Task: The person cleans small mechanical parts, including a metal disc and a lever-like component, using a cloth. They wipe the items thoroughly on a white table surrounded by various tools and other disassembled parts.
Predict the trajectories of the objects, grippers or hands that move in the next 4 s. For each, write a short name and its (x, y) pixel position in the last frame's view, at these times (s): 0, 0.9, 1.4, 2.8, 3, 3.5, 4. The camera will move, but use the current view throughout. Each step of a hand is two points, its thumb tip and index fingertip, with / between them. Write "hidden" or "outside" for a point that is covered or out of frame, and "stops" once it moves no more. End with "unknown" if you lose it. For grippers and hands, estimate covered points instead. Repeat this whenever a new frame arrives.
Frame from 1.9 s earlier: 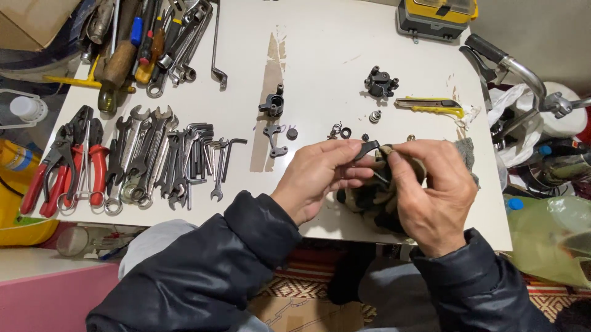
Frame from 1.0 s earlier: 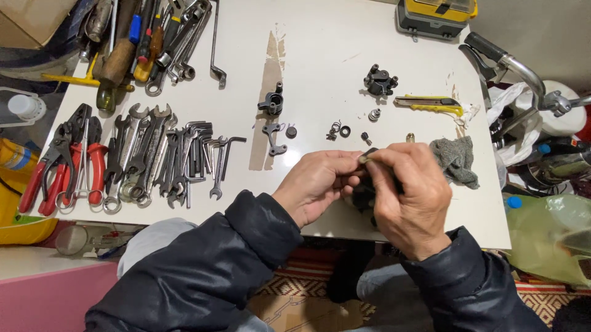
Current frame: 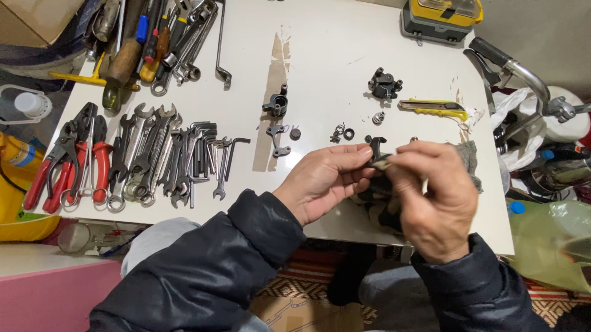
small black metal lever arm: (375, 151) (379, 165) (377, 164) (381, 166) (380, 164) (382, 169) (378, 168)
camouflage cloth: (383, 196) (390, 198) (388, 201) (398, 196) (399, 195) (398, 197) (391, 199)
left hand: (370, 154)/(372, 151) (373, 166)/(384, 149) (375, 168)/(387, 159) (378, 165)/(387, 154) (375, 163)/(386, 155) stops
right hand: (391, 166)/(393, 160) (392, 159)/(393, 151) (391, 156)/(390, 150) (409, 153)/(412, 142) (416, 151)/(418, 139) (399, 161)/(401, 149) (393, 157)/(393, 146)

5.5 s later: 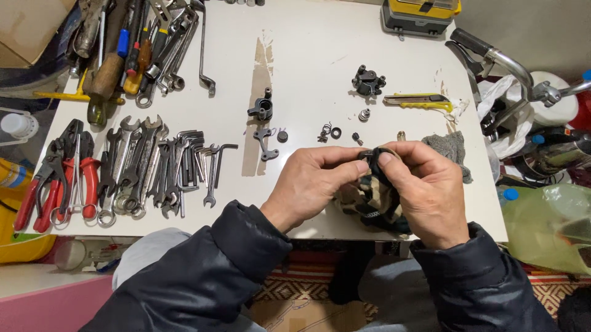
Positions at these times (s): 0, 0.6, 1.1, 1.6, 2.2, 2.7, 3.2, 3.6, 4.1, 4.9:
small black metal lever arm: (366, 158) (362, 161) (363, 166) (359, 168) (354, 170) (358, 173) stops
left hand: (370, 167)/(370, 154) (361, 165)/(364, 159) (363, 169)/(368, 166) (358, 167)/(364, 167) (352, 166)/(359, 164) (357, 169)/(363, 169) (357, 169)/(361, 169) (357, 176)/(363, 177) (350, 179)/(355, 181) (355, 177)/(362, 174)
right hand: (382, 158)/(379, 151) (384, 158)/(381, 153) (381, 163)/(377, 154) (387, 157)/(388, 145) (385, 157)/(388, 142) (381, 163)/(383, 149) (382, 163)/(385, 147) (377, 170)/(379, 159) (373, 177)/(376, 170) (374, 170)/(380, 162)

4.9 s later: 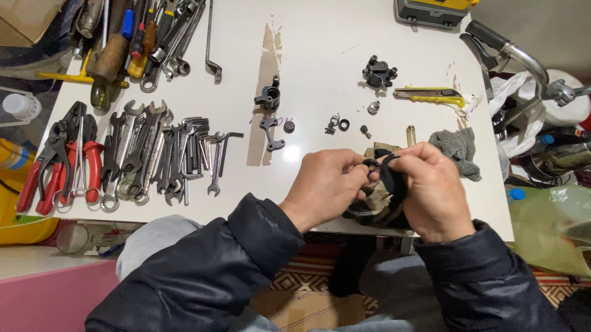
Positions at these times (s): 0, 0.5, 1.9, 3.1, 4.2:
left hand: (366, 169)/(372, 167) (367, 169)/(366, 167) (362, 169)/(369, 169) (374, 154)/(374, 161) (375, 153)/(364, 150)
right hand: (385, 163)/(391, 155) (384, 167)/(385, 155) (378, 166)/(380, 150) (388, 169)/(390, 158) (379, 175)/(373, 166)

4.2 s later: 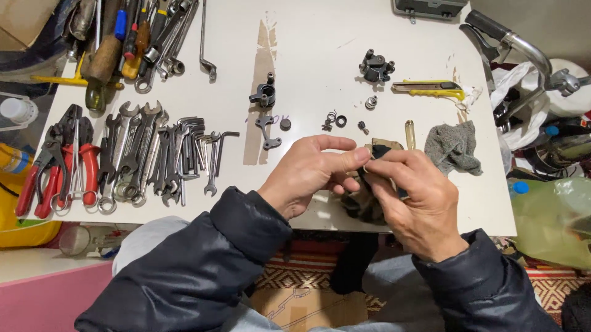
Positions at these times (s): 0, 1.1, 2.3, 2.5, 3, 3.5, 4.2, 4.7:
small black metal lever arm: (361, 170) (367, 171) (367, 163) (365, 164) (372, 161) (370, 169) (368, 164) (350, 147)
camouflage cloth: (373, 187) (377, 192) (382, 189) (380, 190) (385, 191) (380, 185) (372, 190) (385, 178)
left hand: (367, 152)/(358, 148) (372, 154)/(361, 149) (364, 139)/(362, 170) (366, 149)/(373, 169) (370, 146)/(372, 165) (368, 150)/(374, 173) (367, 147)/(372, 170) (348, 139)/(349, 156)
right hand: (372, 174)/(366, 164) (384, 173)/(379, 167) (382, 165)/(378, 162) (382, 167)/(378, 162) (398, 155)/(391, 150) (378, 169)/(372, 166) (385, 159)/(378, 153) (421, 138)/(422, 131)

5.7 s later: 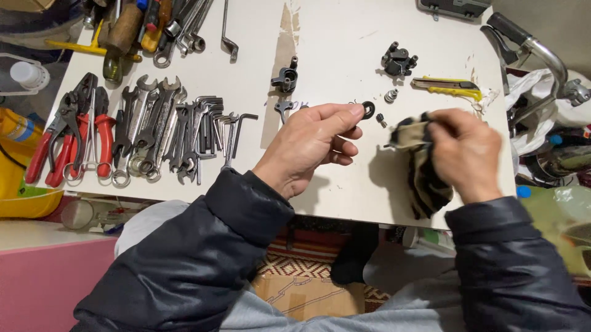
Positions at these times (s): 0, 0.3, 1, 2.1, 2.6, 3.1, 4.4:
small black metal lever arm: (365, 112) (386, 112) (422, 136) (423, 161) (398, 151) (392, 146) (401, 122)
camouflage cloth: (422, 166) (452, 156) (448, 167) (437, 177) (414, 165) (406, 160) (413, 148)
left hand: (360, 110)/(367, 117) (380, 110)/(389, 115) (420, 119)/(414, 139) (431, 142)/(421, 167) (406, 129)/(395, 156) (399, 122)/(391, 149) (400, 112)/(397, 112)
right hand: (434, 125)/(429, 114) (515, 112)/(525, 101) (486, 126)/(488, 116) (437, 147)/(433, 137) (408, 145)/(405, 138) (399, 144)/(399, 137) (415, 114)/(414, 107)

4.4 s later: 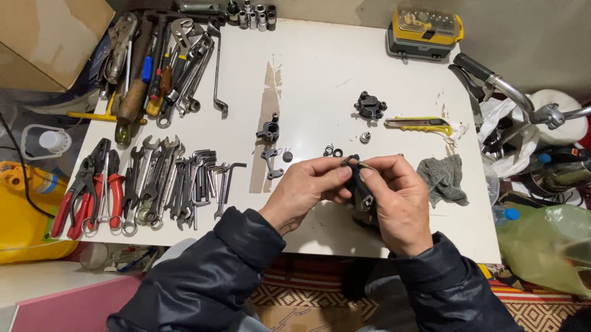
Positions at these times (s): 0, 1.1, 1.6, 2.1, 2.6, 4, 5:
small black metal lever arm: (356, 175) (356, 179) (360, 189) (361, 191) (365, 188) (365, 191) (366, 193)
camouflage cloth: (367, 198) (372, 205) (376, 212) stops
left hand: (351, 169)/(355, 165) (353, 168)/(355, 183) (351, 172)/(357, 185) (348, 166)/(354, 171) (357, 173)/(359, 167) (358, 180)/(360, 173) (356, 178)/(361, 176)
right hand: (366, 169)/(365, 163) (374, 171)/(375, 165) (372, 174)/(374, 165) (364, 175)/(365, 164) (372, 174)/(378, 167) stops

